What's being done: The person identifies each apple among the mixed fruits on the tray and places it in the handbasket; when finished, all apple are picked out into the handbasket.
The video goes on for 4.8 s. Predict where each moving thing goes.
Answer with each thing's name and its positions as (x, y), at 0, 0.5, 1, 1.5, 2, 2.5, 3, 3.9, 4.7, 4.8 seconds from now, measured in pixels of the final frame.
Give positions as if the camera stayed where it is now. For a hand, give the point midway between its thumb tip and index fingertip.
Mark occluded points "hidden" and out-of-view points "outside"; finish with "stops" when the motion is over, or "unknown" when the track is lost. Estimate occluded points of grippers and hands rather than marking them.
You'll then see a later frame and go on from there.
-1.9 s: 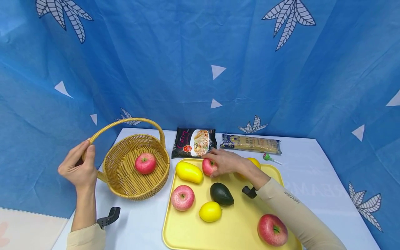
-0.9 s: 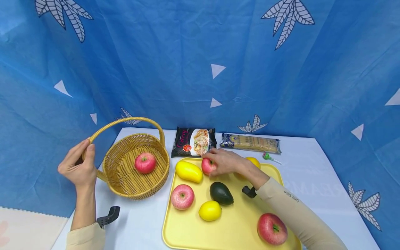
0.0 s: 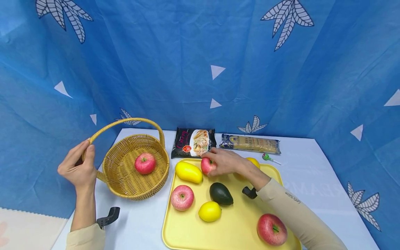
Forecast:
small red apple: (208, 166) (206, 165) (205, 164) (204, 163) (202, 163) (202, 162) (199, 161) (190, 163) (183, 163) (183, 163)
right hand: (204, 168) (202, 166) (201, 166) (199, 166) (198, 165) (197, 164) (194, 165) (184, 166) (176, 166) (176, 166)

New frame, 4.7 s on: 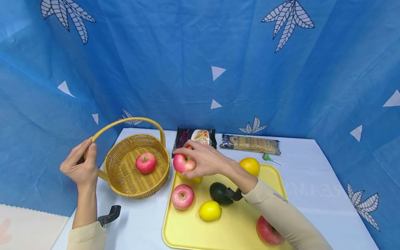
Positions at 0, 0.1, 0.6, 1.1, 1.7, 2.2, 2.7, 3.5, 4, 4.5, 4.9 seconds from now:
small red apple: (184, 162) (183, 162) (180, 163) (176, 163) (171, 163) (167, 163) (162, 165) (153, 169) (150, 172) stops
right hand: (177, 166) (176, 166) (174, 166) (169, 167) (164, 166) (160, 166) (153, 168) (145, 173) stops

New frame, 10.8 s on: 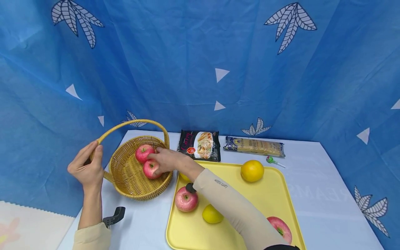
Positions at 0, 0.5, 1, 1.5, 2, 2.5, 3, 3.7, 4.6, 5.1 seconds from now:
right hand: (147, 169) (148, 168) (150, 170) (154, 174) (164, 181) (173, 188) (179, 198) (179, 204) stops

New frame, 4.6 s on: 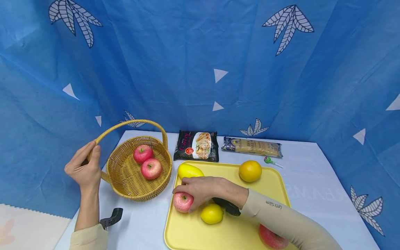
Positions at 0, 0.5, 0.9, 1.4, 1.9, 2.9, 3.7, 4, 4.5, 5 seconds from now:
pale pink apple: (184, 201) (184, 201) (184, 202) (183, 202) (182, 202) (179, 201) (174, 199) (173, 198) (169, 196) (165, 193)
right hand: (179, 206) (179, 206) (179, 205) (179, 206) (177, 206) (174, 206) (168, 204) (167, 203) (164, 201) (160, 199)

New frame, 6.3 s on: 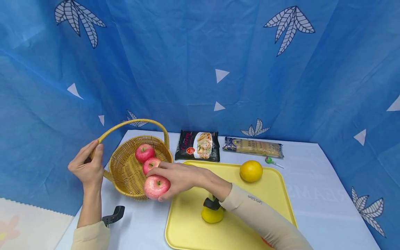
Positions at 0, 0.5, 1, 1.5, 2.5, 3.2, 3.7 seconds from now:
pale pink apple: (157, 187) (154, 184) (150, 182) (147, 182) (145, 179) (149, 178) (150, 177)
right hand: (151, 191) (148, 189) (145, 186) (140, 185) (140, 182) (143, 181) (146, 179)

